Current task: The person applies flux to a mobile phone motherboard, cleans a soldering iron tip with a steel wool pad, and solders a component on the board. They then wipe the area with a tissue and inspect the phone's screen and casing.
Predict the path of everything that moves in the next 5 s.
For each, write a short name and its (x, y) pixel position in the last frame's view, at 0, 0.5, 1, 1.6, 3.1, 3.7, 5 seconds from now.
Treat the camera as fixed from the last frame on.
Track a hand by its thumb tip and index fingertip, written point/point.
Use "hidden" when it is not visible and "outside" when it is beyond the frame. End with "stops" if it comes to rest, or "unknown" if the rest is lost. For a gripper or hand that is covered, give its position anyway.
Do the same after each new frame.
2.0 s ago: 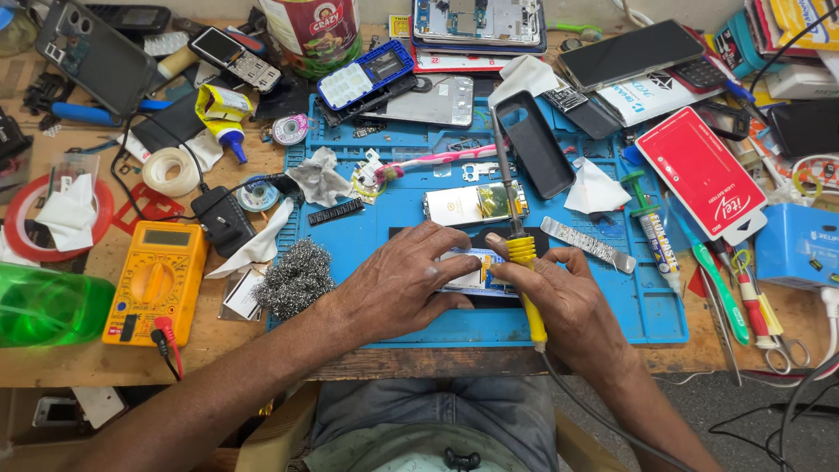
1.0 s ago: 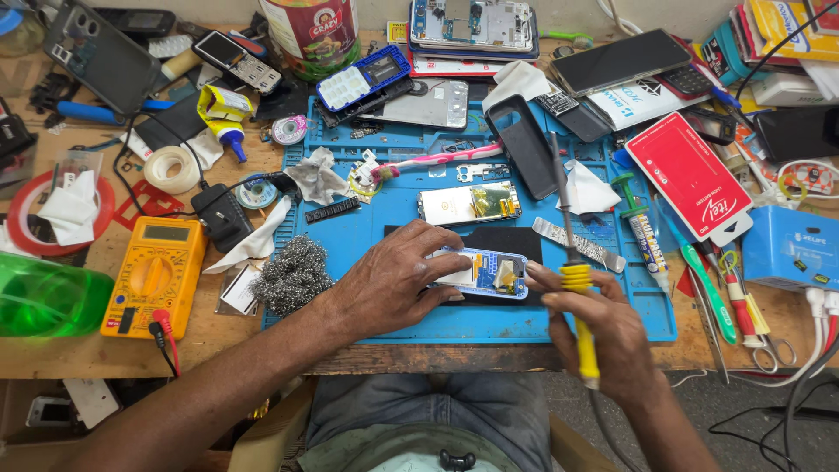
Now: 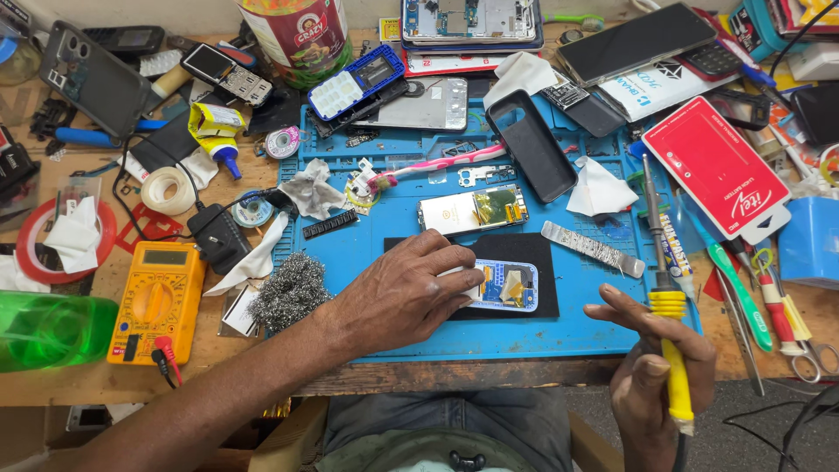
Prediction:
yellow soldering iron: (667, 302) (673, 293) (677, 293) (678, 294) (679, 294) (676, 294) (547, 264)
right hand: (657, 362)/(657, 316) (667, 355)/(668, 310) (669, 348)/(672, 311) (670, 349)/(672, 310) (667, 345)/(666, 309) (669, 351)/(665, 307) (502, 316)/(522, 286)

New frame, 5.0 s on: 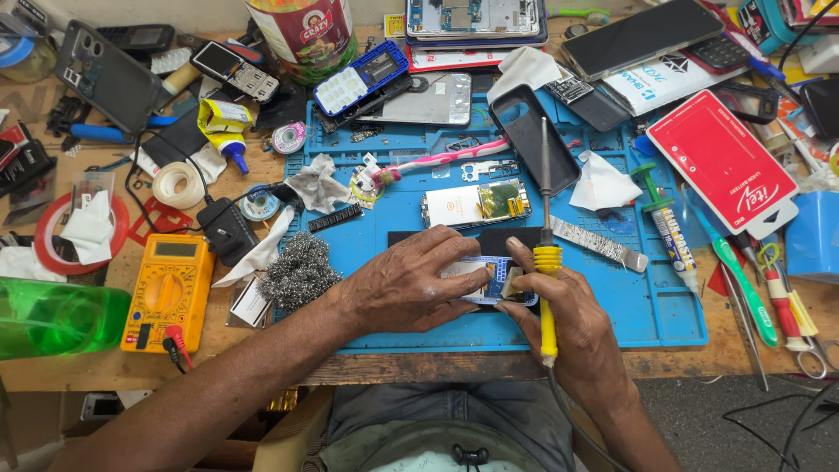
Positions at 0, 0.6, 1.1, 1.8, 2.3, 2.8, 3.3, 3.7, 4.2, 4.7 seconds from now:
yellow soldering iron: (547, 257) (547, 252) (548, 251) (549, 250) (550, 250) (550, 249) (550, 249) (549, 249) (544, 251) (655, 286)
right hand: (502, 308)/(521, 278) (502, 312)/(522, 276) (500, 310)/(518, 273) (500, 311)/(518, 272) (499, 309)/(519, 271) (500, 309)/(520, 272) (500, 310)/(521, 271) (501, 311)/(521, 272) (500, 312)/(517, 273) (633, 340)/(645, 291)

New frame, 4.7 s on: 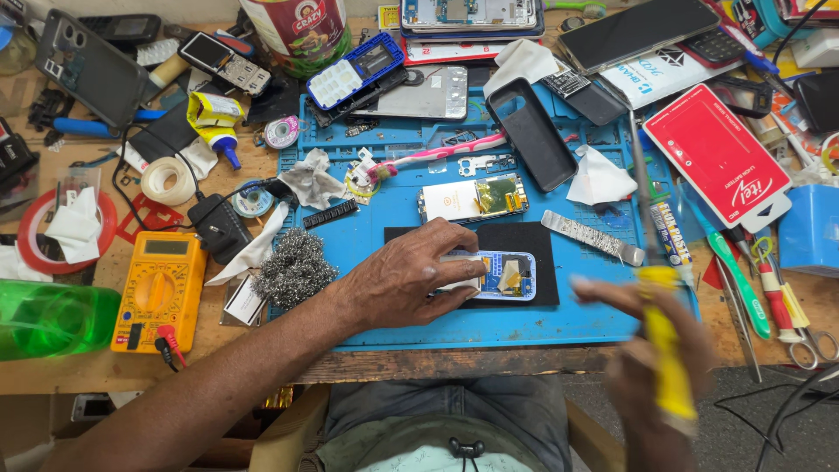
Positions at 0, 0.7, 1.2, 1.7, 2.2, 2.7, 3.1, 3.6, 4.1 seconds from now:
yellow soldering iron: (657, 278) (726, 272) (721, 259) (645, 286) (619, 280) (613, 282) (607, 287) (613, 284) (604, 285)
right hand: (636, 333)/(646, 283) (774, 270)/(747, 276) (777, 249)/(741, 248) (668, 284)/(671, 276) (635, 284)/(635, 266) (629, 286)/(630, 270) (624, 291)/(623, 275) (630, 286)/(632, 272) (619, 289)/(621, 272)

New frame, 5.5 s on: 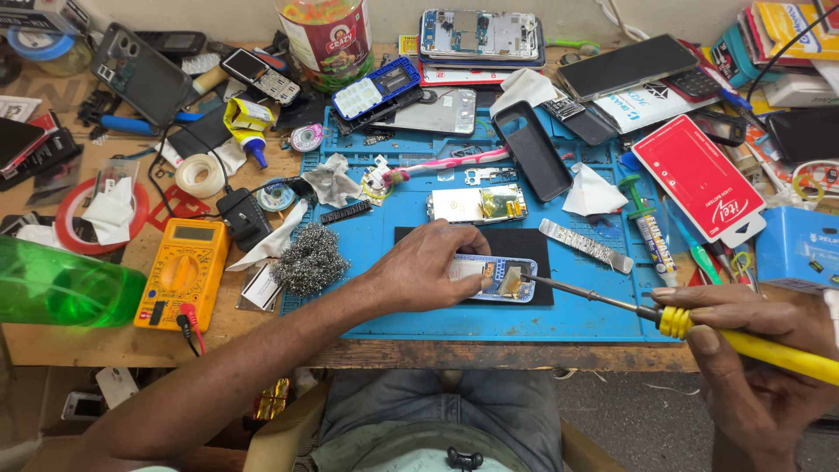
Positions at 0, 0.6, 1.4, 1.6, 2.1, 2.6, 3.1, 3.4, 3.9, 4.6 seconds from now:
yellow soldering iron: (674, 321) (675, 340) (599, 334) (596, 332) (598, 340) stops
right hand: (699, 318)/(708, 320) (696, 339)/(706, 329) (601, 341)/(615, 330) (599, 339)/(612, 330) (600, 345)/(613, 337) stops

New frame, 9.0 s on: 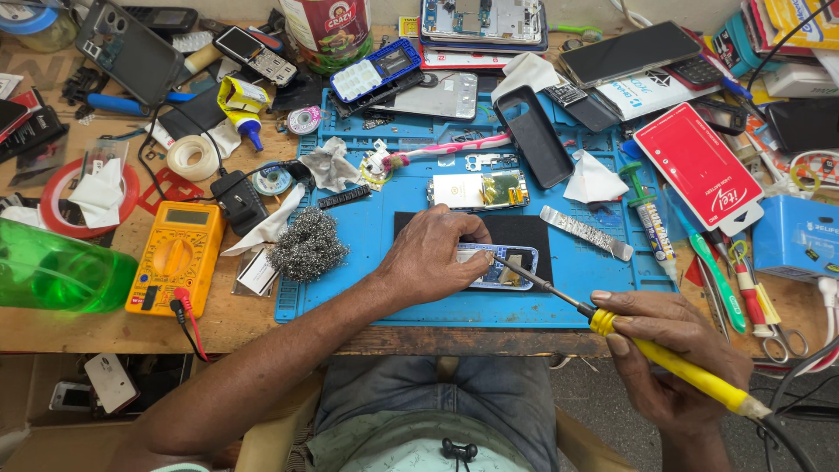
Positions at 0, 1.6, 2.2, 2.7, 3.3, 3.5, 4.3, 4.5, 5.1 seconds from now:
yellow soldering iron: (603, 321) outside outside outside outside hidden hidden hidden hidden
opened blue phone with circuit board: (493, 266) (475, 267) (465, 271) (480, 276) (471, 270) (469, 274) (465, 274) stops
white tissue: (594, 181) (594, 181) (594, 181) (594, 181) (594, 181) (594, 181) (634, 174) (591, 173) (579, 171)
white tissue: (527, 71) (527, 71) (527, 71) (527, 71) (527, 71) (527, 71) (527, 71) (527, 71) (556, 37)
left hand: (487, 259)/(480, 251) (468, 295)/(477, 236) (438, 299)/(454, 235) (452, 308)/(462, 252) (445, 295)/(455, 248) (446, 303)/(453, 248) stops
right hand: (607, 326)/(622, 317) outside outside unknown

